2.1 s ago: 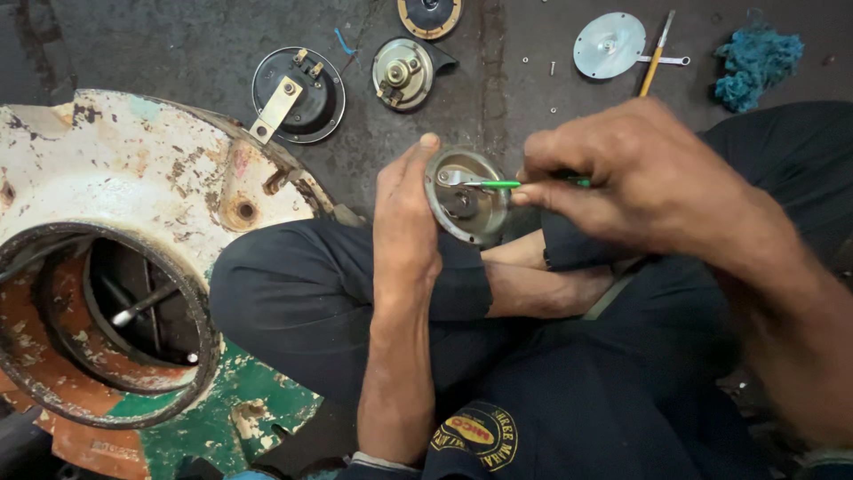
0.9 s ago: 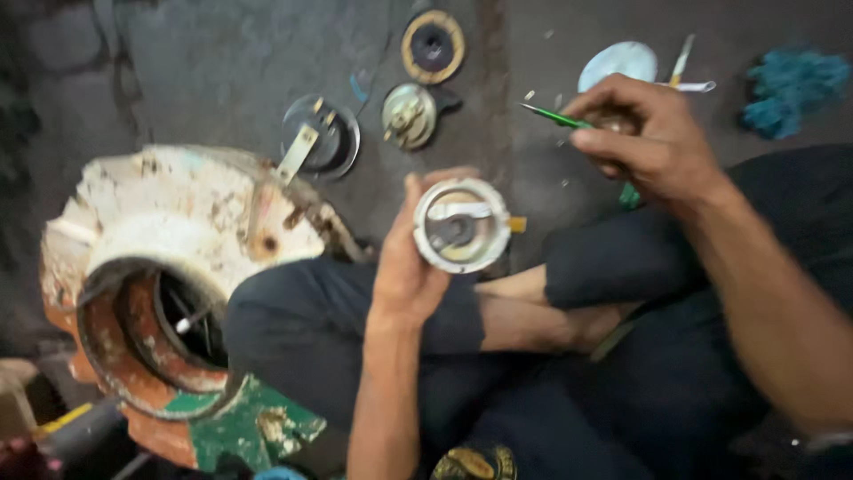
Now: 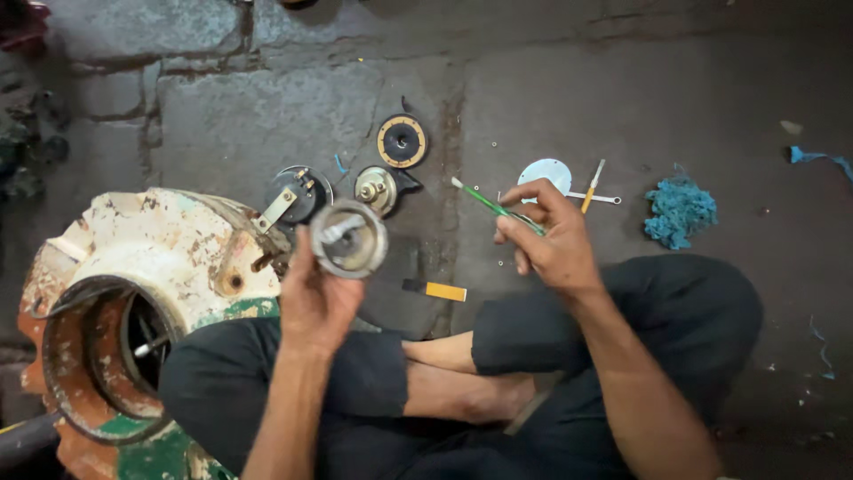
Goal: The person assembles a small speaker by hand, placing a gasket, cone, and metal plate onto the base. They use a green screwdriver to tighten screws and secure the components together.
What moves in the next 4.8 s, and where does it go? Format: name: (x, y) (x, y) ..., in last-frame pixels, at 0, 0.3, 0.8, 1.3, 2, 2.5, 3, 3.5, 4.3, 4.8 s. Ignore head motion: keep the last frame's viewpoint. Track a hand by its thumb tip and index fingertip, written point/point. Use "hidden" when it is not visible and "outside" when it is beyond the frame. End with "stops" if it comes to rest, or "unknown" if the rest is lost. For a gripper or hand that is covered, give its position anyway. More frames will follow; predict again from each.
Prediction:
round metal horn housing: (349, 239) (250, 230) (201, 260) (243, 253) (322, 275) hidden hidden hidden hidden hidden
green screwdriver: (501, 209) (467, 251) (400, 265) stops
silver metal diaphragm disc: (544, 180) (544, 180) (544, 180) (540, 178) (325, 274) (298, 291) (311, 297) (315, 296) (320, 299) (341, 301)
left hand: (295, 227)/(334, 203) (180, 217)/(242, 192) (141, 252)/(189, 230) (193, 237)/(221, 211) (287, 245)/(331, 230) (266, 261)/(301, 246) (284, 261)/(317, 243) (293, 256)/(329, 240) (296, 257)/(330, 238) (315, 256)/(346, 218)
right hand: (499, 220)/(501, 202) (473, 251)/(481, 250) (489, 242)/(501, 226) (534, 209)/(534, 149) (329, 320)/(339, 216) (313, 343)/(324, 238) (338, 352)/(318, 248) (334, 350)/(315, 243) (343, 345)/(313, 255) (366, 344)/(344, 254)

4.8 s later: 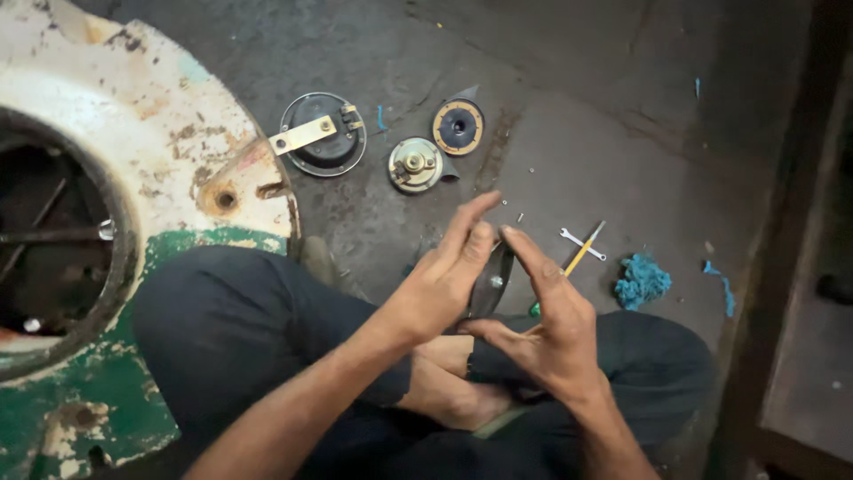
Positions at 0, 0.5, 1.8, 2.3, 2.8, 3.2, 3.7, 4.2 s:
silver metal diaphragm disc: (492, 280) (520, 284) (525, 283) (528, 283) (526, 284) (524, 286) (524, 286) (532, 286)
left hand: (484, 224)/(497, 192) (510, 249)/(526, 215) (509, 257)/(520, 214) (515, 264)/(516, 207) (504, 268)/(509, 221) (506, 273)/(508, 218) (509, 273)/(515, 215) (514, 272)/(525, 219)
right hand: (464, 325)/(512, 234) (490, 340)/(543, 243) (503, 337)/(540, 241) (505, 339)/(546, 243) (502, 338)/(546, 245) (519, 302)/(540, 276) (521, 296)/(541, 279) (529, 293)/(546, 276)

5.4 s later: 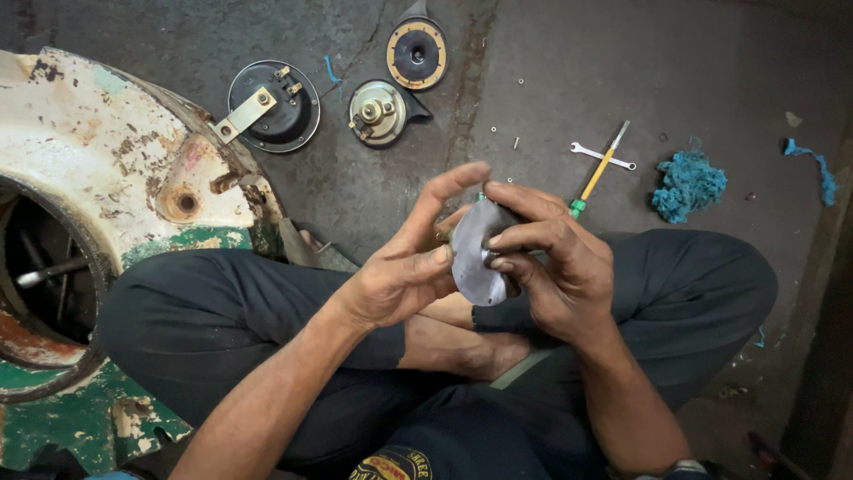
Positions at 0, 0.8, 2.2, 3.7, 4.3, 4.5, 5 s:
silver metal diaphragm disc: (485, 253) (477, 254) (404, 241) (402, 246) (399, 245) (399, 246) (401, 252)
tan gasket ring: (416, 55) (416, 55) (392, 57) (396, 60) (405, 60) (408, 59) hidden
black plastic horn cone: (416, 53) (416, 53) (393, 53) (396, 58) (405, 58) (407, 57) (416, 21)
left hand: (448, 255)/(475, 168) (437, 244)/(454, 161) (380, 221)/(416, 189) (375, 226)/(421, 196) (372, 225)/(417, 194) (374, 226)/(415, 195) (380, 233)/(412, 198)
right hand: (487, 261)/(499, 239) (464, 311)/(504, 215) (402, 63)/outside (428, 40)/outside (441, 51)/(448, 29) (443, 48)/(453, 27) (457, 53)/(450, 39)

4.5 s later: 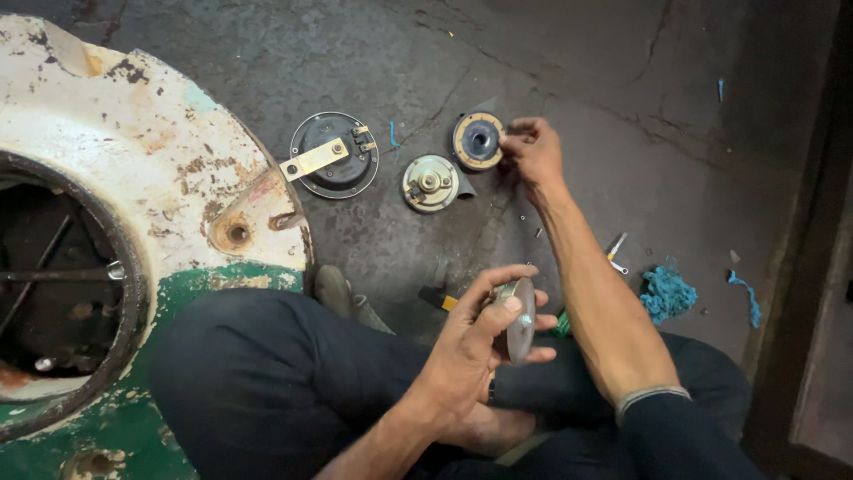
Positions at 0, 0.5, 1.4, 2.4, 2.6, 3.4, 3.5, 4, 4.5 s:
tan gasket ring: (478, 140) hidden hidden hidden hidden hidden hidden hidden (513, 158)
black plastic horn cone: (478, 139) (525, 123) (524, 147) (517, 151) (515, 151) (507, 154) (510, 153) (505, 147) (552, 142)
right hand: (502, 138)/(512, 124) (534, 153)/(533, 141) (525, 163)/(557, 122) (511, 175)/(546, 116) (511, 175)/(545, 119) (506, 179)/(540, 122) (507, 180)/(543, 113) (499, 180)/(519, 112) (547, 168)/(572, 122)

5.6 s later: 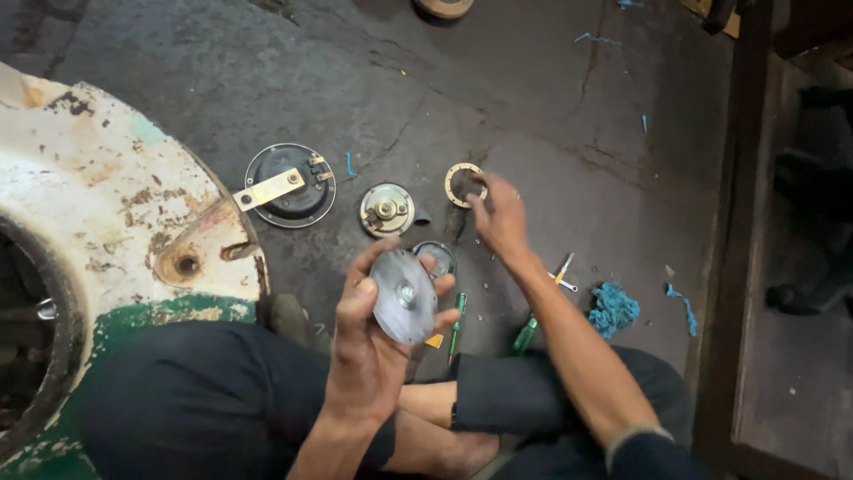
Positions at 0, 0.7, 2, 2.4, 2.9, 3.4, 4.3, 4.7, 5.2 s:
green screwdriver: (457, 324) (457, 324) (457, 324) (457, 324) (457, 324) (457, 324) (457, 324) (499, 321) (639, 309)
silver metal diaphragm disc: (404, 296) (433, 298) (446, 339) (447, 341) (447, 344) (449, 344) (422, 306) (432, 323) (450, 346)
tan gasket ring: (465, 184) (471, 180) (449, 336) (449, 340) (450, 343) (451, 342) (423, 303) (432, 319) (449, 341)
left hand: (366, 284)/(392, 244) (400, 284)/(428, 246) (393, 337)/(429, 270) (393, 335)/(434, 274) (397, 336)/(436, 275) (396, 339)/(436, 276) (359, 284)/(410, 246) (371, 306)/(417, 258) (398, 340)/(437, 281)
right hand: (467, 198)/(477, 176) (484, 163)/(490, 148) (455, 309)/(461, 284) (453, 316)/(451, 296) (452, 318)/(447, 304) (450, 316)/(447, 303) (481, 297)/(487, 287) (465, 300)/(483, 277) (693, 302)/(742, 249)

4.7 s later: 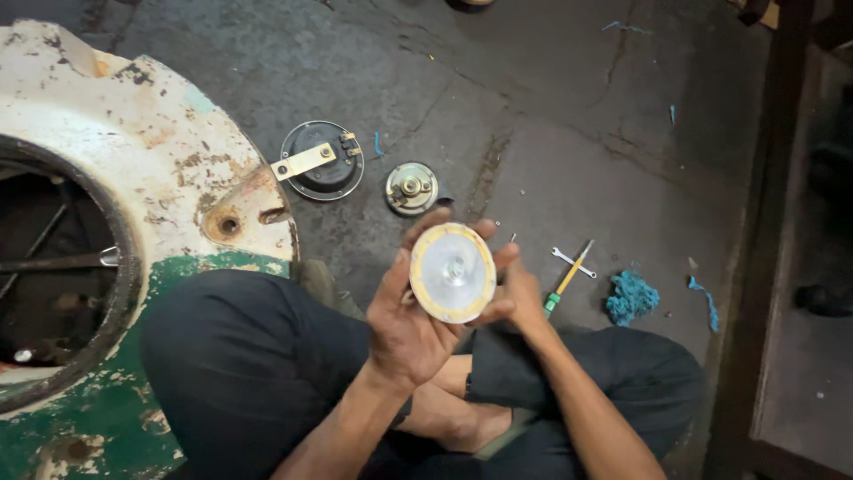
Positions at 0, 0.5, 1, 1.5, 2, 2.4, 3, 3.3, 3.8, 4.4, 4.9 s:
green screwdriver: (516, 297) (657, 249) (579, 239) (577, 244) (543, 251) (536, 250) (561, 235) (567, 233) (567, 244) (603, 264) (562, 257)
silver metal diaphragm disc: (453, 272) (470, 290) (472, 293) (474, 294) (476, 294) (480, 298) (487, 295) (493, 301) (493, 309) stops
tan gasket ring: (453, 272) (470, 290) (472, 293) (474, 294) (476, 294) (480, 298) (487, 295) (493, 301) (493, 309) stops
left hand: (397, 251)/(442, 211) (422, 281)/(461, 231) (419, 279)/(468, 228) (418, 278)/(473, 227) (427, 277)/(482, 231) (438, 283)/(484, 235) (436, 292)/(480, 233) (453, 317)/(480, 239) (453, 328)/(477, 256) (454, 332)/(477, 247) (454, 337)/(483, 255)
right hand: (483, 276)/(502, 255) (712, 254)/(766, 201) (627, 242)/(676, 195) (618, 245)/(659, 206) (569, 251)/(591, 217) (530, 263)/(568, 213) (552, 243)/(596, 200) (559, 242)/(607, 192) (565, 248)/(611, 199) (600, 259)/(664, 223) (564, 258)/(606, 210)

